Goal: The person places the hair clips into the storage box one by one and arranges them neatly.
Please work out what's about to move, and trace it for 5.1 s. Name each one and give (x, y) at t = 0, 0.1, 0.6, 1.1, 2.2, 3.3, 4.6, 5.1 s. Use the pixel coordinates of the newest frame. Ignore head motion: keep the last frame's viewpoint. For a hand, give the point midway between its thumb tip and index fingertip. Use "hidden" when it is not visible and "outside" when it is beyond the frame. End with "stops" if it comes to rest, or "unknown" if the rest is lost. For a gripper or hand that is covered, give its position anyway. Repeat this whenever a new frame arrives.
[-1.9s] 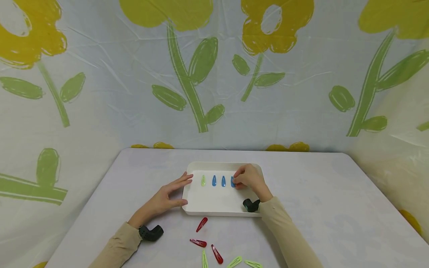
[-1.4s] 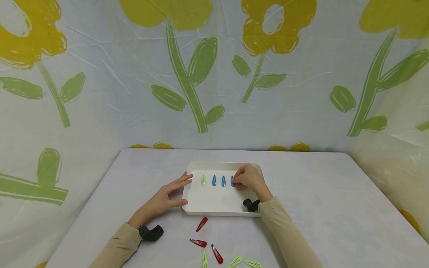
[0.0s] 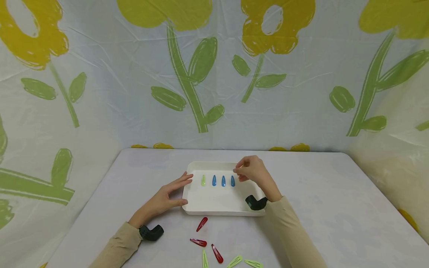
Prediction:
light green hair clip: (235, 261) (235, 261) (235, 261) (235, 261) (235, 261) (232, 265) (231, 261) (227, 256)
right hand: (236, 170) (235, 170) (227, 175) (225, 187) (230, 242) (234, 266) (231, 265) (230, 258)

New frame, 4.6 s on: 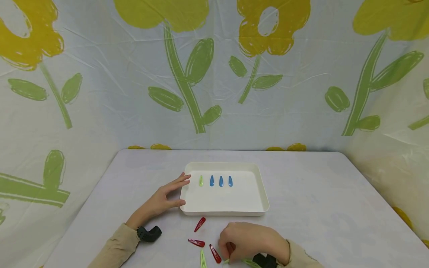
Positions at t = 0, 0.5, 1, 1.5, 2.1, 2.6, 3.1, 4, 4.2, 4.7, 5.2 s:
light green hair clip: (229, 261) (225, 255) (224, 248) (223, 247) (221, 240) (219, 224) (224, 210) (230, 194) (233, 190) (237, 179) (239, 172)
right hand: (229, 264) (227, 257) (226, 251) (226, 250) (223, 243) (223, 228) (227, 214) (233, 198) (235, 193) (237, 180) (239, 171)

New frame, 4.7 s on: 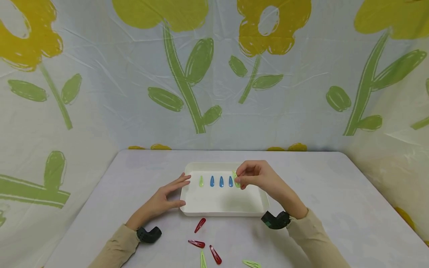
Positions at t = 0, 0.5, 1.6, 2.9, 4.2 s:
light green hair clip: (237, 179) (239, 173) (243, 165) (240, 174) (240, 182)
right hand: (238, 181) (239, 172) (244, 165) (242, 172) (243, 182)

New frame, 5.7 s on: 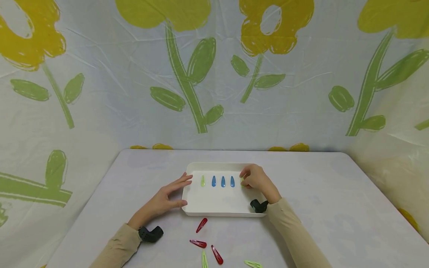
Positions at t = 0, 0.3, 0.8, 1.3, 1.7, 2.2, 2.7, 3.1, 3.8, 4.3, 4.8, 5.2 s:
right hand: (242, 182) (243, 181) (243, 181) (242, 177) (235, 178) (225, 187) (218, 205) (227, 223) (256, 259) (261, 265) outside (257, 264)

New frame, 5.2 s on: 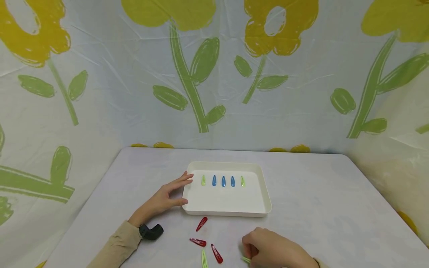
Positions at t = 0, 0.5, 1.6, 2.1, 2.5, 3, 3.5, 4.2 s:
light green hair clip: (247, 260) (245, 256) (230, 232) (221, 217) (216, 207) (210, 190) (207, 172) (207, 164)
right hand: (258, 265) (251, 261) (234, 237) (224, 223) (219, 213) (213, 195) (209, 175) (207, 166)

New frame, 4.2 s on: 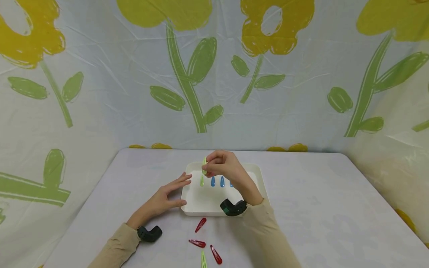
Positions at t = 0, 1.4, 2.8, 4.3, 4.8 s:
light green hair clip: (204, 165) (202, 180) (203, 193) stops
right hand: (205, 167) (202, 176) (204, 190) stops

